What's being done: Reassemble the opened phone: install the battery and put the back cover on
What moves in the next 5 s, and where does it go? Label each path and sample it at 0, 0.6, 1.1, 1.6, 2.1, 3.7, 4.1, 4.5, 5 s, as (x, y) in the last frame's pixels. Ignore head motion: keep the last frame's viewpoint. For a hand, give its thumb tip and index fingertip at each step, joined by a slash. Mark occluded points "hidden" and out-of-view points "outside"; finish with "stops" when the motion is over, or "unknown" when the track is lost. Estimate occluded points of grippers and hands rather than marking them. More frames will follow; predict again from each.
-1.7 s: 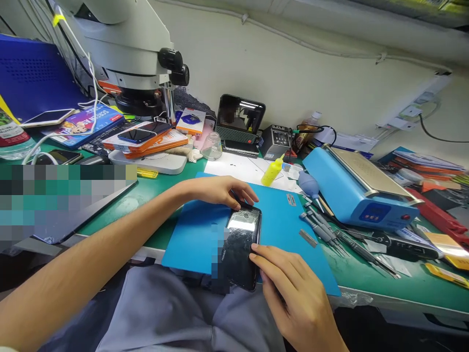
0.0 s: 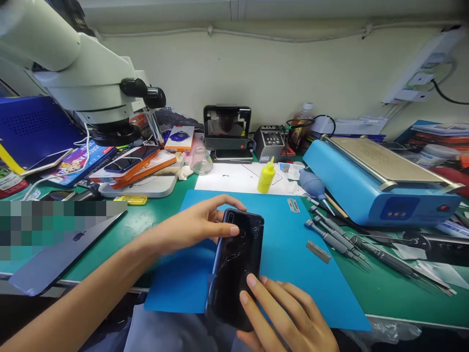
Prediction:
black phone with cracked back cover: (237, 268) outside outside hidden outside hidden hidden hidden hidden
left hand: (245, 231)/(245, 212) (232, 341)/(240, 286) unknown

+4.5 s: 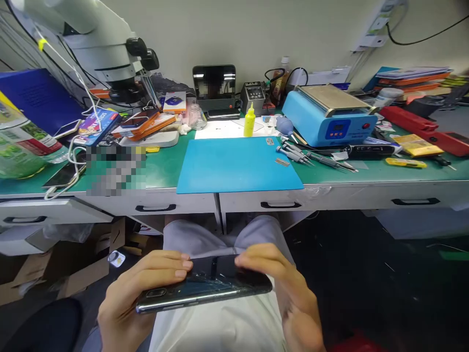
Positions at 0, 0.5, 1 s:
black phone with cracked back cover: (207, 284) (215, 290) (216, 296)
left hand: (175, 286)/(185, 276) (181, 280)/(191, 281) (186, 317)/(192, 289)
right hand: (296, 334)/(243, 260) (253, 300)/(245, 285) (262, 303)/(246, 294)

